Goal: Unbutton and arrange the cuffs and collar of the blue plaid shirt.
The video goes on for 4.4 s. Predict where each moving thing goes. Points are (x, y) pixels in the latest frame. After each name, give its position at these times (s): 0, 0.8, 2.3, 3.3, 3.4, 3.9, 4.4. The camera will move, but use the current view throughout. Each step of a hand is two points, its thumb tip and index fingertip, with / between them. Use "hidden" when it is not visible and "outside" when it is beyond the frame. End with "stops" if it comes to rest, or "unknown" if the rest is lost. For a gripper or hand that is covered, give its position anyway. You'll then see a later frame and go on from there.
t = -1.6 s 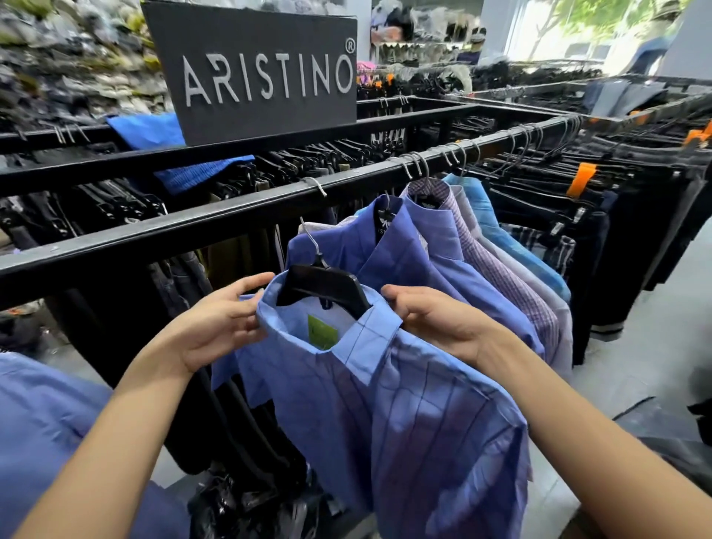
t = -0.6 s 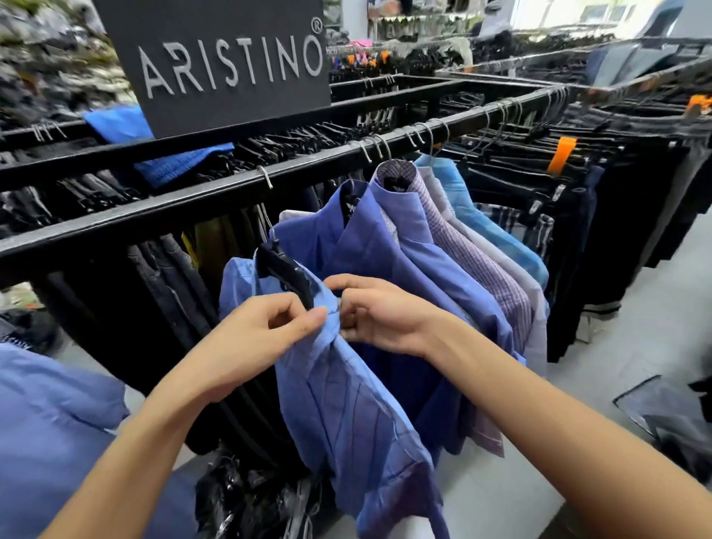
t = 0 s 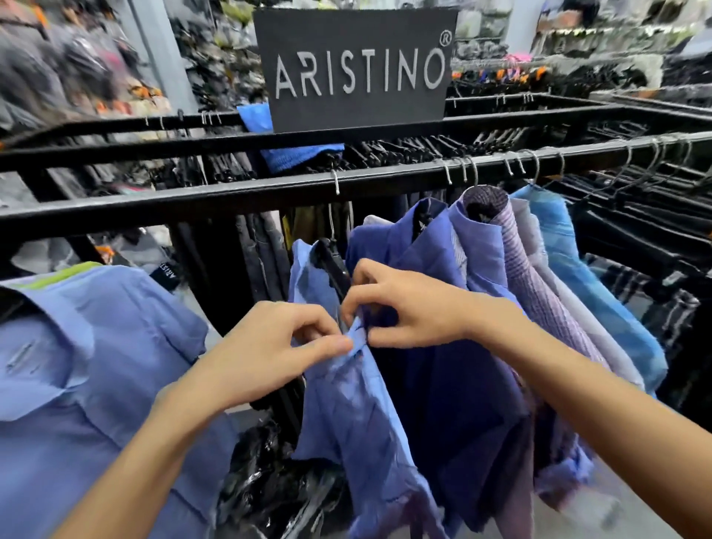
blue plaid shirt on a hanger: (350, 411) (328, 425) (309, 387) (309, 405) (288, 412) (160, 497) (84, 507)
left hand: (351, 342)/(340, 351) (309, 374)/(289, 376) (273, 267)/(298, 245) (240, 311)/(235, 311) (225, 317)/(215, 319) (142, 355)/(121, 364) (15, 308)/(6, 322)
right hand: (361, 329)/(344, 319) (312, 308)/(310, 309) (281, 268)/(336, 271) (322, 313)/(325, 312) (310, 310)/(314, 307) (179, 334)/(198, 348) (37, 304)/(60, 321)

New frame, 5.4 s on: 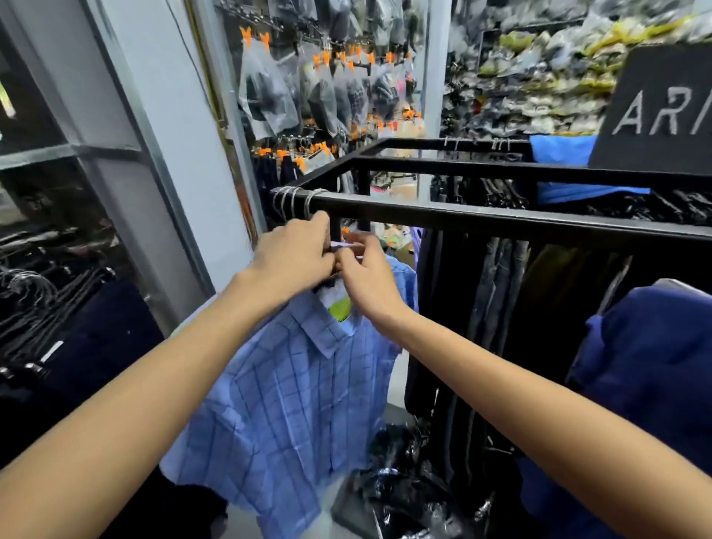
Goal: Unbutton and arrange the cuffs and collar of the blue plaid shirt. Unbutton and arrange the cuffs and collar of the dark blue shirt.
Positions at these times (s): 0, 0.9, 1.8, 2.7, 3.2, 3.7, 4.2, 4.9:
blue plaid shirt on a hanger: (295, 395) (361, 351) stops
dark blue shirt on a hanger: (640, 400) outside (584, 422) (540, 414) (587, 428) (579, 435) (600, 451) (574, 436)
left hand: (333, 251)/(322, 241) outside (606, 331)/(575, 323) (498, 373)/(509, 372) (535, 441)/(532, 441) (569, 376)/(557, 354) (580, 369)/(591, 348) (546, 256)/(546, 269)
right hand: (341, 252)/(341, 240) outside (603, 333)/(600, 276) (660, 324)/(668, 348) (598, 340)/(611, 359) (622, 290)/(609, 307) (621, 284)/(605, 302) (609, 269)/(596, 286)

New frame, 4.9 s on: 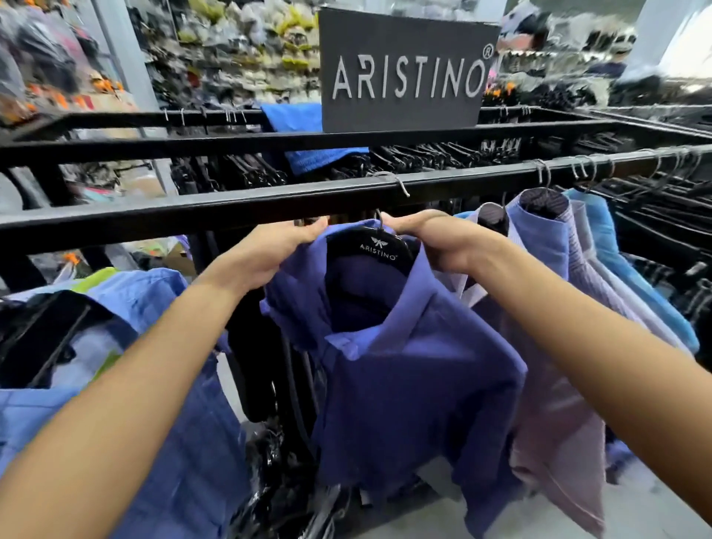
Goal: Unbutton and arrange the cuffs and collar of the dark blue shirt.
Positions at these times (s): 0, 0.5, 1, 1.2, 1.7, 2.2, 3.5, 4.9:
dark blue shirt on a hanger: (406, 378) (379, 384) (398, 384) (414, 392) (395, 383) (434, 383) (403, 389) (394, 386)
left hand: (327, 225)/(332, 238) (347, 265)/(328, 252) (336, 297)/(330, 290) (352, 297)/(330, 310) (338, 262)/(352, 243) (294, 306)/(299, 297) (276, 426)/(275, 423) (278, 429)/(250, 453)
right hand: (377, 223)/(374, 241) (382, 227)/(374, 231) (394, 275)/(406, 263) (399, 280)/(396, 257) (403, 267)/(414, 265) (306, 354)/(307, 339) (286, 418)/(298, 405) (304, 436)/(297, 428)

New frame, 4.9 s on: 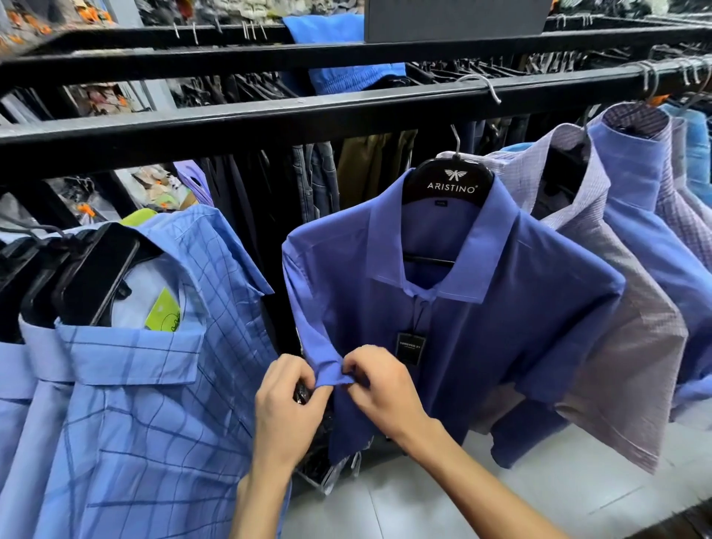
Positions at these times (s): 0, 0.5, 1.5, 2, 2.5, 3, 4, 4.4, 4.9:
dark blue shirt on a hanger: (451, 328) (444, 323) (437, 317) (443, 316) (433, 319) (432, 313) (404, 327) (360, 362) (340, 370)
left hand: (331, 370)/(306, 392) (274, 360)/(267, 358) (254, 367)/(246, 367) (265, 397)/(270, 383) (272, 404)/(283, 385) (349, 382)/(351, 373) (360, 193)/(356, 157) (346, 197)/(333, 212) (331, 49)/(317, 89)
right hand: (354, 377)/(348, 369) (343, 377)/(353, 380) (376, 362)/(373, 360) (380, 374)/(377, 374) (387, 379)/(387, 380) (363, 337)/(362, 319) (370, 211)/(351, 212) (335, 260)/(345, 277) (314, 177)/(325, 204)

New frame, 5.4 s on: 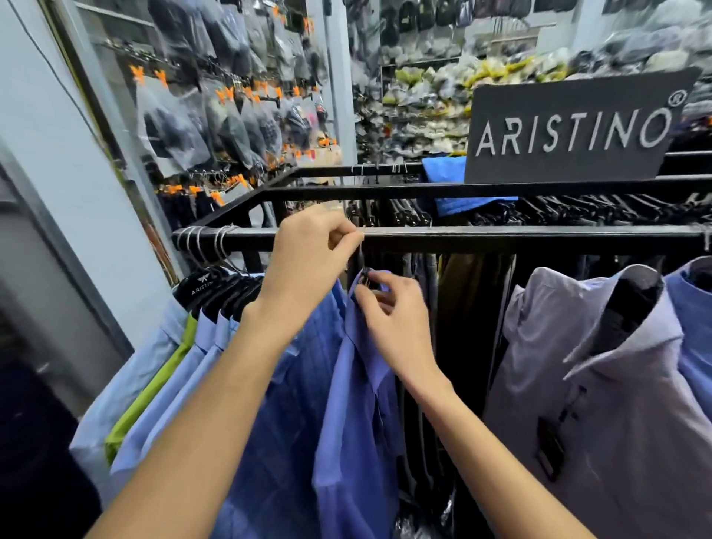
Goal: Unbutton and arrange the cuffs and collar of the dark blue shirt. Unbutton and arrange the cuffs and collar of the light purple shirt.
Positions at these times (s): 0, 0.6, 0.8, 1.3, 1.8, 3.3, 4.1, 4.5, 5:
dark blue shirt on a hanger: (356, 428) (286, 435) (286, 431) (269, 400) stops
light purple shirt on a hanger: (595, 422) (595, 422) (595, 422) (673, 463) outside (471, 395) (528, 412) (537, 426) (524, 447)
left hand: (359, 231)/(355, 237) (273, 300)/(278, 291) (298, 302)/(307, 296) (564, 340)/(580, 319) (645, 337)/(652, 352) (430, 364)/(433, 372) (491, 339)/(498, 332) (484, 325)/(482, 343) (446, 284)/(455, 297)
right hand: (361, 287)/(367, 272) (274, 322)/(241, 288) (313, 319)/(301, 281) (606, 331)/(601, 311) (679, 394)/(685, 347) (504, 330)/(506, 337) (515, 322)/(515, 316) (515, 299)/(505, 305) (501, 288)/(491, 303)

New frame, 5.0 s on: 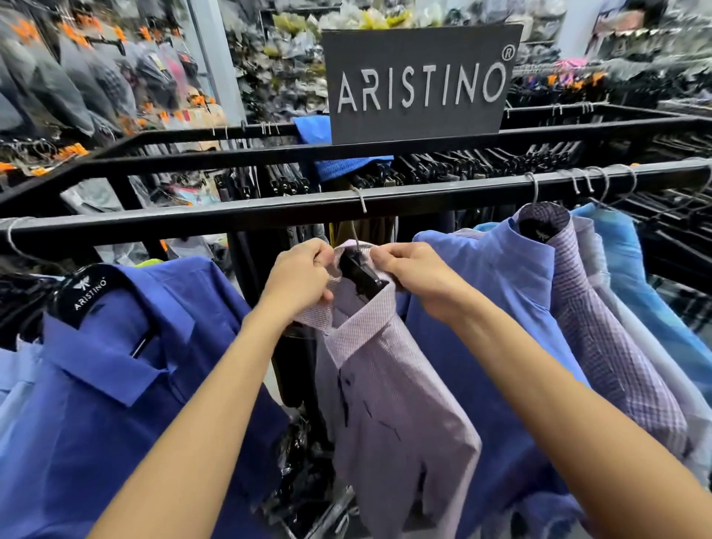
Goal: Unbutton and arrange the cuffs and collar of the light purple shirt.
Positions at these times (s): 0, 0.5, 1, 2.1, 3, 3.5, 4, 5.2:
light purple shirt on a hanger: (389, 411) (402, 403) (387, 405) (372, 401) (429, 404) (398, 396) (399, 394) (367, 390)
left hand: (319, 256)/(329, 269) (327, 233)/(319, 256) (340, 270)/(344, 250) (298, 278)/(316, 279) (273, 388)/(274, 402) (268, 403)/(261, 400) (295, 421)/(304, 398) (225, 388)/(227, 376)
right hand: (372, 253)/(365, 270) (368, 258)/(369, 278) (382, 264)/(375, 258) (344, 286)/(362, 293) (278, 383)/(283, 386) (287, 395)/(287, 390) (307, 401)/(301, 396) (270, 419)/(272, 404)

